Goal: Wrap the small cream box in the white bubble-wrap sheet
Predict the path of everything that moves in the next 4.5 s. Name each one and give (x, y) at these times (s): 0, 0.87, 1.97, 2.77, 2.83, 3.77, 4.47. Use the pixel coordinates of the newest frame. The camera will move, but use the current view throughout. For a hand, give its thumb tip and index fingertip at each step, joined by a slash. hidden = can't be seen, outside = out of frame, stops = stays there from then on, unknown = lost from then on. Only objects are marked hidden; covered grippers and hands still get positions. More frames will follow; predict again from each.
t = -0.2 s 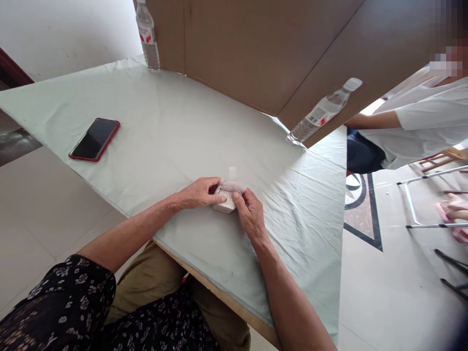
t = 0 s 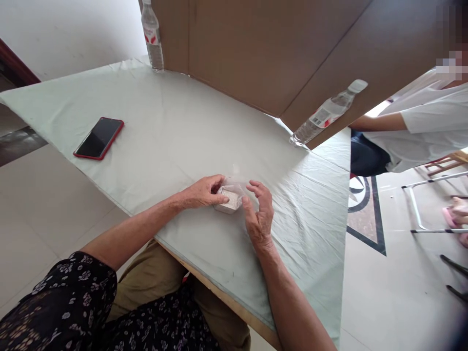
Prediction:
right hand: (244, 197)/(245, 186) (239, 196)/(236, 188) (236, 198)/(229, 195) (226, 210)/(234, 192) (225, 211)/(233, 193) (229, 204)/(232, 194) (230, 202)/(240, 183)

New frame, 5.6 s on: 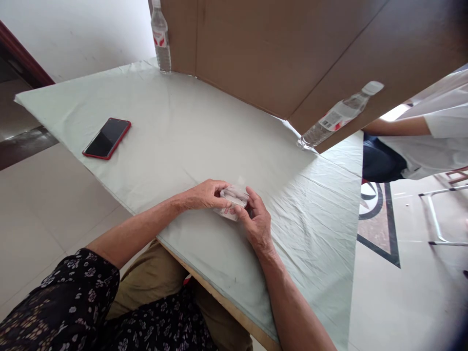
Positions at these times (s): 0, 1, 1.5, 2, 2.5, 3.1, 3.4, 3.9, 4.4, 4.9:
small cream box with red logo: (232, 206) (229, 207) (231, 206) (229, 196) (226, 193) stops
white bubble-wrap sheet: (234, 201) (230, 201) (232, 201) (229, 195) (226, 193) stops
left hand: (231, 205)/(239, 199) (229, 202)/(234, 199) (232, 201)/(229, 202) (229, 187)/(231, 191) (226, 180)/(222, 193) (225, 180)/(226, 189) (225, 181)/(227, 189) (223, 185)/(225, 176) (218, 198)/(229, 168) (220, 199)/(231, 169)
right hand: (235, 205)/(244, 187) (237, 177)/(240, 169) (238, 181)/(239, 174) (237, 184)/(235, 184) (231, 186)/(228, 189) (238, 190)/(240, 175) (226, 201)/(227, 179) (220, 201)/(226, 179) (223, 202)/(234, 171) (226, 198)/(234, 174)

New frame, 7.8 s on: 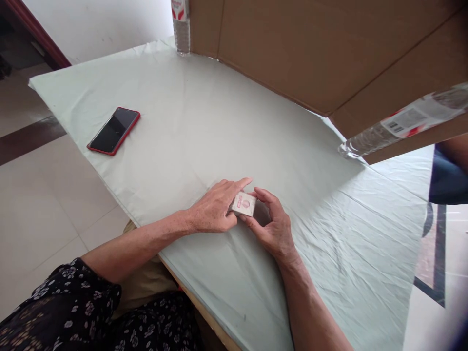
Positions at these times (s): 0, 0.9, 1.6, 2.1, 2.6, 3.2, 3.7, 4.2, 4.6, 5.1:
left hand: (231, 212)/(255, 180) (231, 212)/(255, 179) (236, 214)/(252, 180) (237, 210)/(250, 183) (242, 200)/(249, 184) (234, 189)/(243, 177) (230, 199)/(244, 179) (232, 203)/(248, 182) (237, 207)/(249, 184) (246, 217)/(249, 183)
right hand: (242, 213)/(254, 189) (242, 213)/(253, 188) (242, 213)/(253, 189) (242, 213)/(251, 191) (240, 215)/(250, 192) (246, 213)/(250, 194) (247, 208)/(242, 202) (253, 207)/(247, 206) (257, 207)/(251, 206) (264, 207)/(259, 205)

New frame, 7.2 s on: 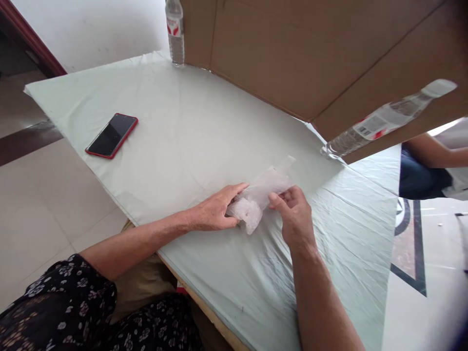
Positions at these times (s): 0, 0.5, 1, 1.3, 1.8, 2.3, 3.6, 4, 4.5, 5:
small cream box with red logo: (246, 212) (247, 209) (248, 210) (248, 210) (248, 210) (248, 210) (248, 210) (253, 205) (313, 218) (307, 215)
white bubble-wrap sheet: (256, 199) (256, 195) (255, 194) (253, 191) (254, 199) (258, 199) (246, 203) (245, 203) (248, 205) (243, 203)
left hand: (239, 220)/(254, 184) (243, 221)/(254, 189) (238, 202)/(236, 200) (232, 194)/(226, 197) (220, 191)/(228, 179) (232, 196)/(237, 193) (216, 212)/(201, 215) (221, 222)/(226, 210) (222, 215)/(231, 206) (214, 219)/(223, 204)
right hand: (271, 192)/(276, 183) (266, 194)/(275, 183) (273, 194)/(275, 187) (247, 208)/(243, 199) (269, 201)/(270, 219) (273, 197)/(273, 217) (250, 248)/(249, 252) (253, 207)/(257, 189) (306, 219)/(312, 202) (250, 233)/(252, 206)

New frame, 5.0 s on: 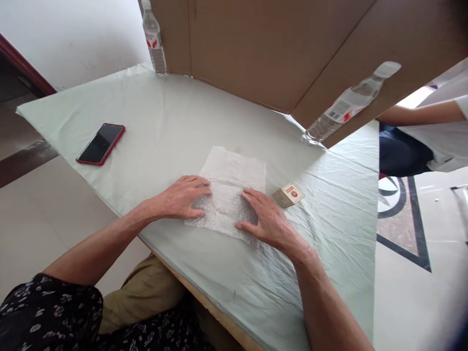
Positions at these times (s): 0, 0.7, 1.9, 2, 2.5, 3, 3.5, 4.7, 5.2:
small cream box with red logo: (288, 196) (280, 183) (232, 193) (231, 192) (231, 192) (230, 191) (230, 191) (232, 196) hidden
white bubble-wrap sheet: (230, 193) (231, 193) (229, 193) (229, 193) (229, 193) (229, 191) (232, 177) stops
left hand: (203, 210)/(212, 196) (218, 207)/(229, 182) (208, 194)/(226, 176) (208, 193)/(226, 177) (211, 193)/(229, 182) (210, 188)/(221, 183) (224, 205)/(225, 191) (226, 189)/(219, 193) (207, 190)/(215, 183)
right hand: (239, 220)/(239, 195) (270, 191)/(279, 171) (233, 202)/(233, 182) (233, 202)/(233, 182) (236, 201)/(237, 180) (235, 229)/(229, 230) (242, 192)/(242, 195) (244, 188)/(245, 187) (227, 201)/(224, 195)

